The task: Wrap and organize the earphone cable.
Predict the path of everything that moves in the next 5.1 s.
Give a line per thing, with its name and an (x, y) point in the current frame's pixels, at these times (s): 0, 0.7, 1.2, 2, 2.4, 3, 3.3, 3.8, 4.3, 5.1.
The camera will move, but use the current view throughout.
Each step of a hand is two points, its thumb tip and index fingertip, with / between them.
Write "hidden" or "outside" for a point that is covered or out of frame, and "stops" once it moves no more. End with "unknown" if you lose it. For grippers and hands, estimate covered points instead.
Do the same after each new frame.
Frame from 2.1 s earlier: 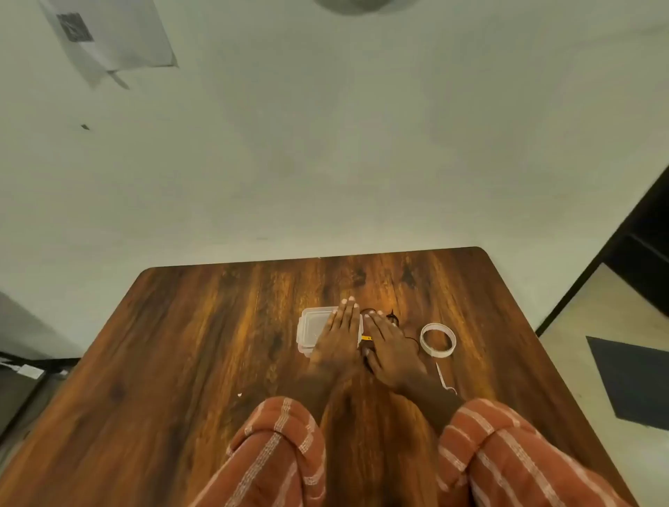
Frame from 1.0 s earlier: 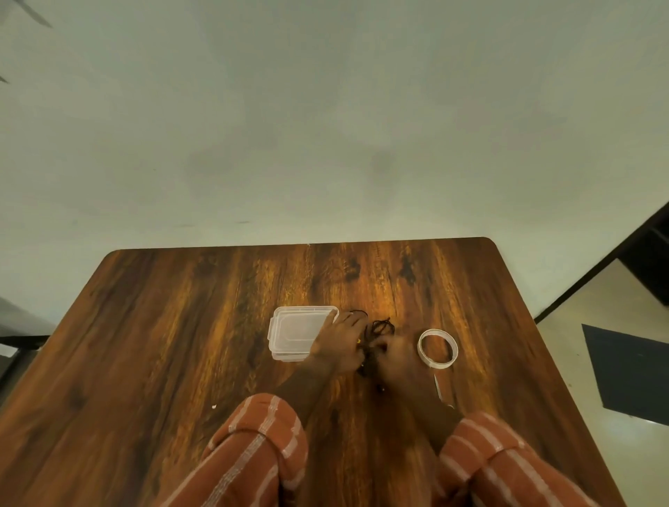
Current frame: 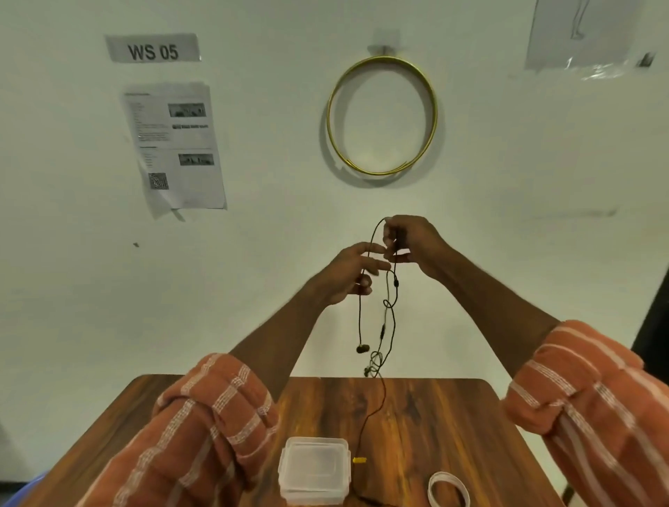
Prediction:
black earphones with yellow tie: (387, 301) (385, 299) (386, 297) (378, 213) (359, 203) (370, 221) (370, 213) (338, 189) (387, 154) (335, 312)
left hand: (379, 270)/(383, 257) (387, 293)/(383, 292) (381, 263)/(387, 281) (309, 210)/(319, 220) (347, 207)/(351, 213) (293, 183)/(307, 195) (331, 138)/(346, 150) (296, 67)/(311, 74) (298, 181)/(303, 194) (301, 260)/(308, 270)
right hand: (388, 223)/(387, 238) (396, 212)/(388, 223) (417, 209)/(415, 226) (431, 223)/(434, 241) (368, 192)/(367, 211) (417, 214)/(411, 230) (365, 196)/(353, 204) (337, 232)/(329, 216) (419, 142)/(414, 160) (314, 241)/(315, 262)

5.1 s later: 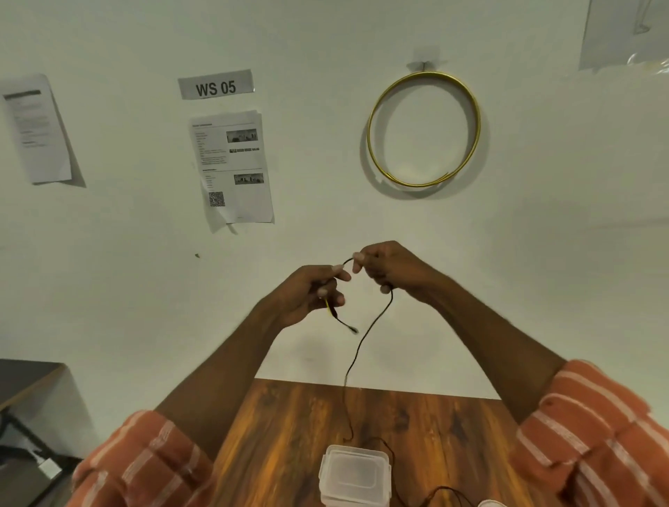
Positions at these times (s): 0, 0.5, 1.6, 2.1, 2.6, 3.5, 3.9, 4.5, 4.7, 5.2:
black earphones with yellow tie: (374, 322) (380, 318) (394, 326) (393, 263) (336, 291) (336, 291) (382, 314) (347, 274) (368, 296) (339, 245)
left hand: (342, 271)/(348, 281) (351, 312)/(362, 324) (349, 259)/(382, 256) (347, 277)/(361, 283) (309, 204)/(319, 195) (322, 209)/(319, 195) (373, 299)/(409, 306) (353, 239)/(358, 230) (366, 286)/(391, 290) (331, 205)/(337, 194)
right hand: (354, 253)/(355, 273) (380, 238)/(375, 255) (368, 266)/(362, 286) (399, 255)/(386, 272) (357, 344)/(347, 355) (372, 345)/(360, 352) (414, 251)/(405, 268) (390, 310)/(380, 323) (417, 255)/(407, 271) (361, 345)/(351, 346)

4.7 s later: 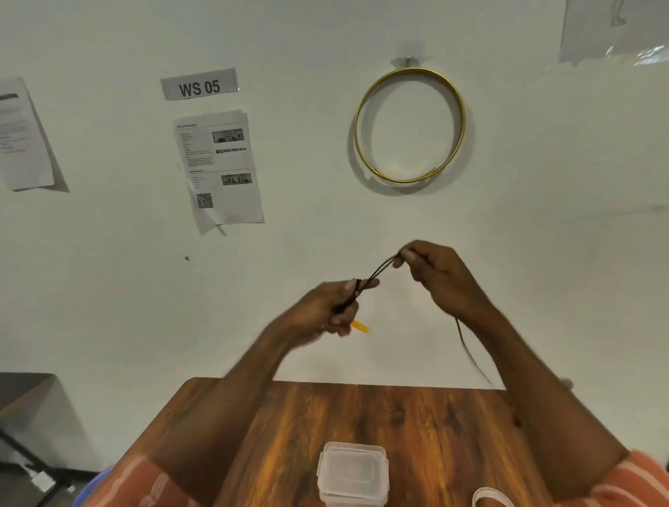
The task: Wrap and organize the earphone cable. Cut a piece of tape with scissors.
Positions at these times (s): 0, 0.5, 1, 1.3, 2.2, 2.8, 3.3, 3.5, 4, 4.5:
black earphones with yellow tie: (358, 293) (327, 242) (365, 326) (354, 300) (351, 343) (359, 355) (378, 464) outside outside outside
left hand: (356, 282)/(380, 285) (317, 203)/(324, 191) (358, 310)/(395, 319) (334, 276)/(378, 279) (346, 315)/(345, 333) (352, 327)/(354, 346) (361, 430)/(369, 445) outside outside outside
right hand: (404, 250)/(395, 266) (352, 341)/(343, 343) (387, 276)/(380, 287) (362, 334)/(351, 341) (358, 336)/(339, 353) (361, 341)/(348, 358) (383, 446)/(375, 456) outside outside outside

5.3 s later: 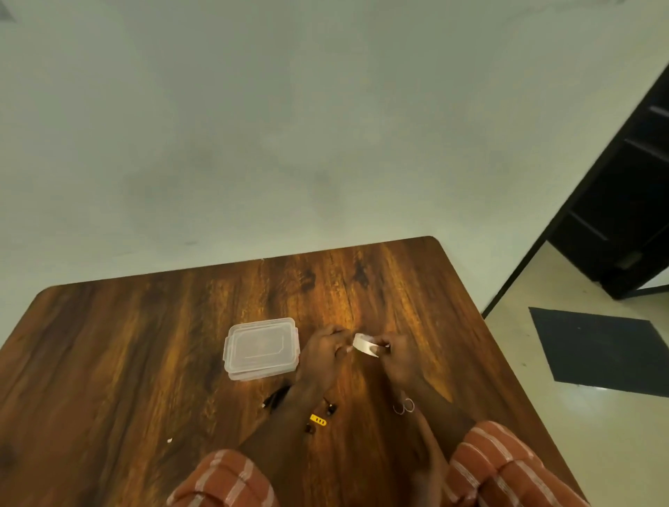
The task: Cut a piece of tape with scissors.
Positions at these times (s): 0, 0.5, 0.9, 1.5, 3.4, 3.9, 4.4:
roll of white tape: (366, 346) (304, 286) (243, 279) (251, 276) (272, 310) (260, 303) (240, 291)
small metal scissors: (401, 400) (401, 400) hidden hidden (408, 385) (338, 308) (273, 265)
left hand: (347, 345)/(352, 330) (295, 286)/(301, 259) (240, 270)/(233, 244) (232, 246)/(235, 248) (261, 271)/(248, 255) (247, 262)/(234, 246) (232, 242)/(222, 229)
right hand: (374, 349)/(370, 344) (313, 265)/(304, 269) (250, 249)/(239, 247) (255, 242)/(243, 242) (379, 414)/(376, 405) (342, 306)/(323, 298) (276, 286)/(290, 266)

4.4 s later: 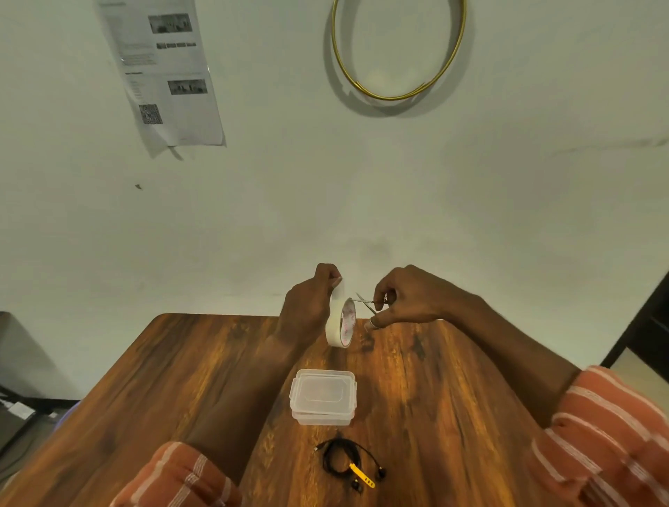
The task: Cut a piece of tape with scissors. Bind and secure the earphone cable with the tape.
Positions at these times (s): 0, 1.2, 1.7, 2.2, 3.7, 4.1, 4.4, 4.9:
roll of white tape: (341, 322) (351, 333) (360, 363) (370, 393) hidden hidden (418, 425) (418, 425)
small metal scissors: (371, 304) (369, 328) (399, 407) (425, 478) stops
piece of white tape: hidden (347, 301) (359, 330) (371, 360) (357, 373) (358, 388) (376, 401) (417, 485)
left hand: (338, 288)/(333, 278) (345, 297)/(342, 293) unknown
right hand: (367, 322)/(376, 311) (369, 342)/(374, 333) unknown

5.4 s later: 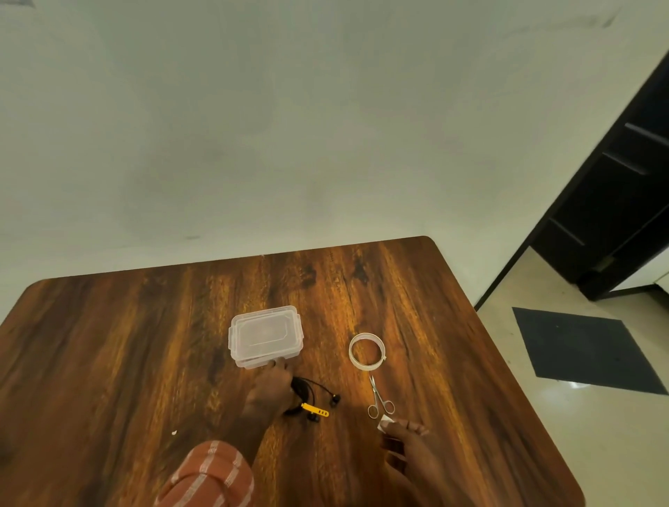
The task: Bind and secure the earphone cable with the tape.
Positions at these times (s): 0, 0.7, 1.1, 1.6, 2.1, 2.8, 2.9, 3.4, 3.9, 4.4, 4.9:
black earphones with yellow tie: (304, 396) (302, 393) (299, 384) (313, 369) (299, 361) (306, 376) (301, 378) (299, 374) (293, 368) (292, 386) (294, 354)
piece of white tape: (386, 423) (387, 424) (353, 405) (309, 363) (301, 357) (295, 353) (294, 353) (290, 346) (290, 344) (285, 361) (301, 334)
left hand: (294, 388)/(290, 370) (294, 377)/(290, 374) (295, 372)/(304, 376) (300, 357)/(310, 341) (291, 362)/(299, 342) (285, 350)/(286, 334) (286, 347)/(283, 334) (283, 335)/(282, 325) (283, 343)/(288, 323) (289, 361)/(286, 375) (233, 329)/(228, 331)
right hand: (378, 427)/(383, 431) (379, 431)/(381, 432) (348, 410)/(347, 407) (306, 370)/(309, 365) (308, 367)/(295, 356) (294, 364)/(292, 324) (295, 361)/(298, 321) (299, 350)/(292, 351) (300, 344)/(287, 331) (290, 356)/(285, 370) (304, 332)/(293, 340)

